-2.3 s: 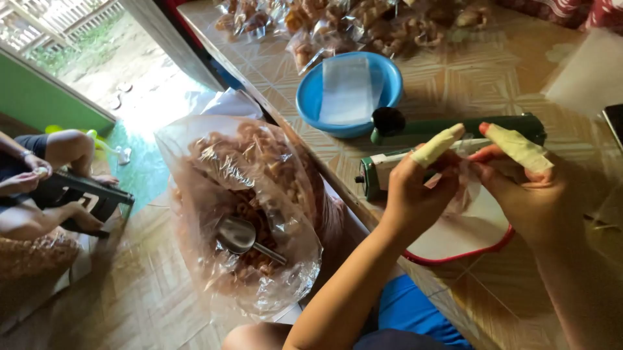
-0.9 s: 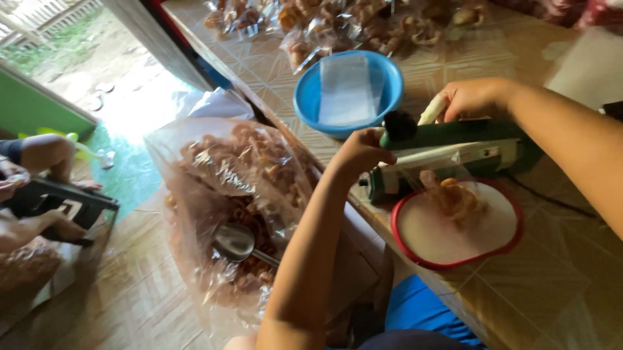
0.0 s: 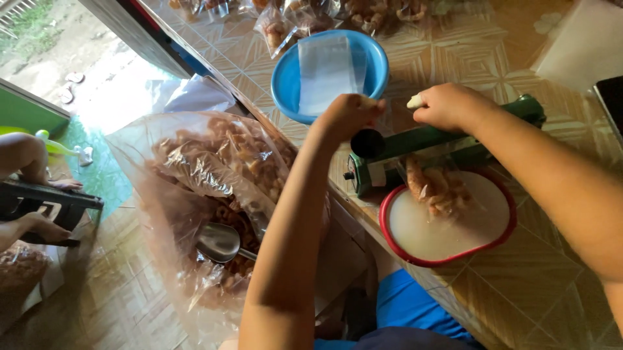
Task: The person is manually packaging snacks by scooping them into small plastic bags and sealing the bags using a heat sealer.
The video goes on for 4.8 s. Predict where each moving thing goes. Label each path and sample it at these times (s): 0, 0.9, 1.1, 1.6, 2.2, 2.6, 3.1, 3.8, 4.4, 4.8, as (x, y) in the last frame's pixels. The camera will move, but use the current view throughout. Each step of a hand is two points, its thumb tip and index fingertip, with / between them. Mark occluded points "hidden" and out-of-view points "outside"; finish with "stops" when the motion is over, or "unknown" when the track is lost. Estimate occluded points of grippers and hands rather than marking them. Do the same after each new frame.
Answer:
small clear plastic snack bag: hidden hidden hidden hidden hidden (330, 72) (280, 57) (156, 316) outside (169, 338)
metal scoop: (222, 243) (222, 243) (222, 243) (222, 243) (222, 243) (222, 243) (222, 243) (231, 230) (261, 233) (263, 233)
green heat sealer with lever: (446, 144) (452, 138) (453, 139) (382, 161) stops
left hand: (385, 111)/(376, 123) (397, 89)/(384, 124) (399, 89)/(384, 124) (391, 23)/(392, 20) (339, 118)/(342, 103) (337, 115)/(340, 114) (263, 88)/(238, 60) (148, 328)/(125, 326) outside (164, 347)/(147, 337)
right hand: (418, 118)/(419, 109) (447, 198)/(428, 163) (444, 195)/(429, 165) (565, 165)/(558, 110) outside (585, 72)/(611, 21) (383, 212)/(371, 182) (265, 237)/(265, 232) (280, 223)/(280, 220) (275, 223)/(278, 219)

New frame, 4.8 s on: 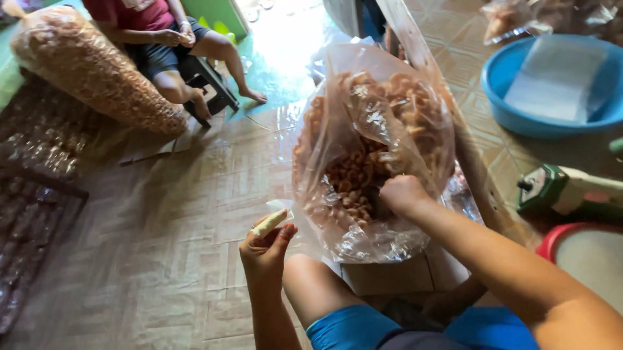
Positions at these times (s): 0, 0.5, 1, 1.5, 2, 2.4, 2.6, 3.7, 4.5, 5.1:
small clear plastic snack bag: (297, 226) (340, 217) (333, 231) (354, 228) (322, 221) (352, 200) (354, 198) (356, 193) (366, 194) (374, 192)
metal scoop: (375, 199) (368, 213) (355, 206) (372, 185) (390, 183) (388, 188) (389, 189) (389, 186) (382, 185) (390, 189)
left hand: (292, 229)/(282, 214) (331, 232)/(327, 214) (329, 240)/(337, 214) (358, 225)/(372, 207) (329, 213)/(334, 212) (345, 199)/(349, 185) (346, 192)/(338, 172) (355, 176)/(352, 154) (364, 178)/(361, 167) (371, 184)/(371, 164)
right hand: (389, 197)/(393, 196) (392, 218)/(389, 215) (366, 225)/(365, 221) (392, 216)/(395, 203) (412, 214)/(418, 205) (407, 217)/(413, 208) (408, 217)/(415, 207) (421, 211)/(426, 198) (405, 199)/(409, 195) (419, 199)/(418, 196)

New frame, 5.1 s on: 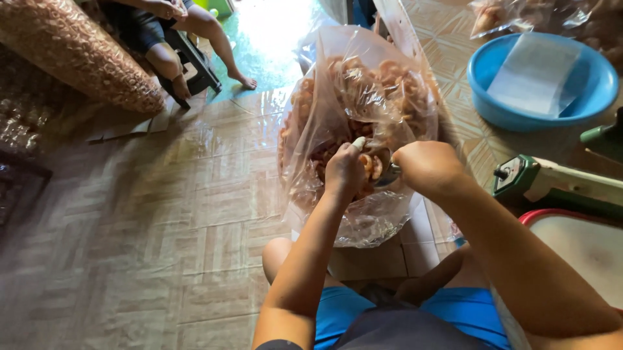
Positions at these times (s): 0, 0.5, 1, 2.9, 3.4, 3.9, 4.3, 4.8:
small clear plastic snack bag: (363, 173) (337, 173) (321, 153) outside outside outside outside outside
metal scoop: (380, 168) (396, 159) (343, 174) stops
left hand: (360, 165)/(362, 145) (322, 149)/(324, 130) (312, 138)/(309, 132) outside outside outside outside (570, 182)/(574, 145)
right hand: (407, 179)/(406, 176) (430, 189)/(430, 172) (358, 197)/(360, 177) unknown

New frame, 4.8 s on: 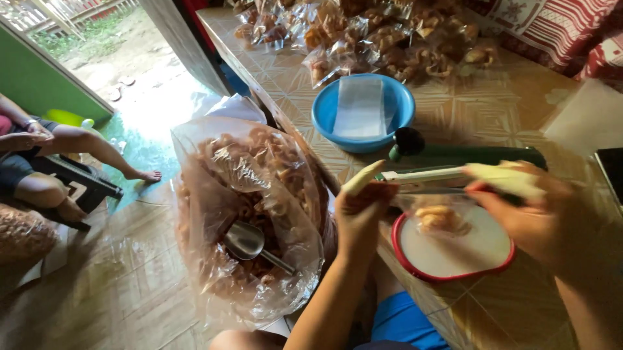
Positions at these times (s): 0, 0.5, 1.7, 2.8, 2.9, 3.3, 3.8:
small clear plastic snack bag: (438, 214) (401, 208) (443, 211) (458, 231) (458, 231) (455, 223) (475, 214)
green heat sealer with lever: (458, 173) (458, 173) (461, 175) (401, 154) (399, 155) (404, 165) (365, 194)
left hand: (390, 198)/(380, 170) (343, 188)/(330, 172) (406, 152)/(399, 148) (414, 129)/(399, 155) (415, 129)/(400, 157) (421, 130)/(405, 155) (394, 198)/(392, 183)
right hand: (474, 194)/(476, 171) (377, 161)/(372, 157) (440, 155)/(437, 154) (446, 165)/(453, 174) (444, 164)/(453, 176) (439, 162)/(447, 173) (470, 236)/(462, 212)

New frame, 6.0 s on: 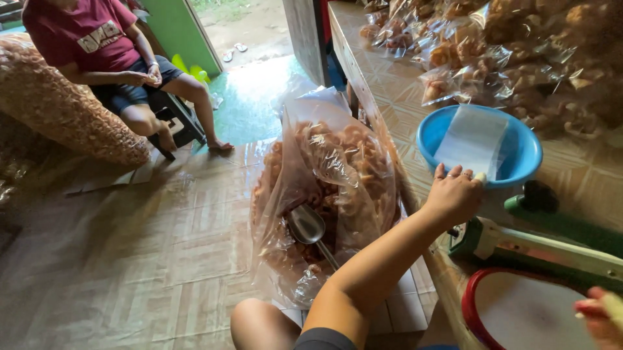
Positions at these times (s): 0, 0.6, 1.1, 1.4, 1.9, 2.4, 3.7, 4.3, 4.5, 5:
small clear plastic snack bag: (471, 141) (470, 140) (475, 157) (403, 237) (413, 308) (396, 293) (285, 296) (283, 287) (275, 277) (276, 286)
metal scoop: (308, 226) (308, 226) (308, 226) (308, 226) (308, 226) (308, 226) (335, 227) (340, 211) stops
left hand: (480, 194)/(476, 184) (472, 175)/(473, 172) (433, 159)/(428, 135) (390, 227)/(376, 204) (408, 313)/(416, 265) (384, 319)/(396, 307) (258, 308)/(265, 290) (266, 308)/(263, 285) (255, 309)/(254, 278) (260, 304)/(264, 272)
right hand: (593, 298)/(582, 297) (577, 323)/(574, 306) (541, 316)/(533, 315) (473, 331)/(474, 299) (421, 321)/(428, 290) (414, 308)/(421, 281) (332, 251)/(330, 251) (330, 228)/(334, 226) stops

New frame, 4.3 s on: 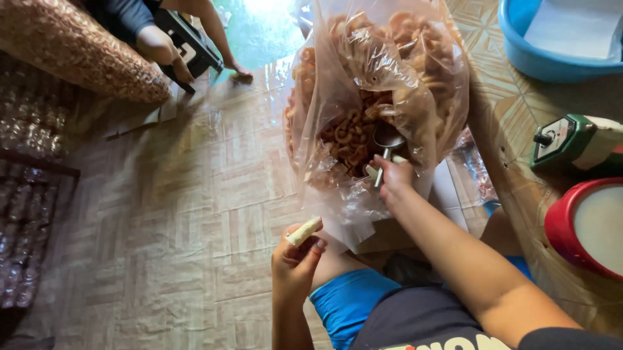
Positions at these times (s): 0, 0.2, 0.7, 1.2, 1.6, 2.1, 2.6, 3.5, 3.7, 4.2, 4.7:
small clear plastic snack bag: (341, 224) (330, 214) (333, 223) (343, 185) (352, 175) (366, 176) (371, 178) (366, 174) (370, 177) (374, 170) (371, 167)
metal scoop: (388, 138) (389, 130) (388, 135) (385, 150) (388, 157) (396, 158) (398, 163) (399, 156) (401, 156) (385, 152) (383, 145)
left hand: (324, 245)/(318, 223) (313, 247)/(308, 217) (317, 242)/(317, 210) (335, 171)/(335, 145) (344, 154)/(344, 132) (360, 160)/(366, 151) (368, 160)/(373, 159) (364, 158)/(370, 135) (367, 159)/(372, 140) (364, 165)/(362, 150) (363, 163)/(360, 150)
right hand: (378, 159)/(381, 157) (378, 159)/(385, 155) (381, 162)/(384, 160) (394, 184)/(399, 178) (411, 187)/(411, 176) (417, 187)/(418, 177) (420, 192)/(421, 177) (434, 183)/(434, 173) (438, 176)/(447, 178) (411, 157)/(422, 156) (401, 149)/(409, 140)

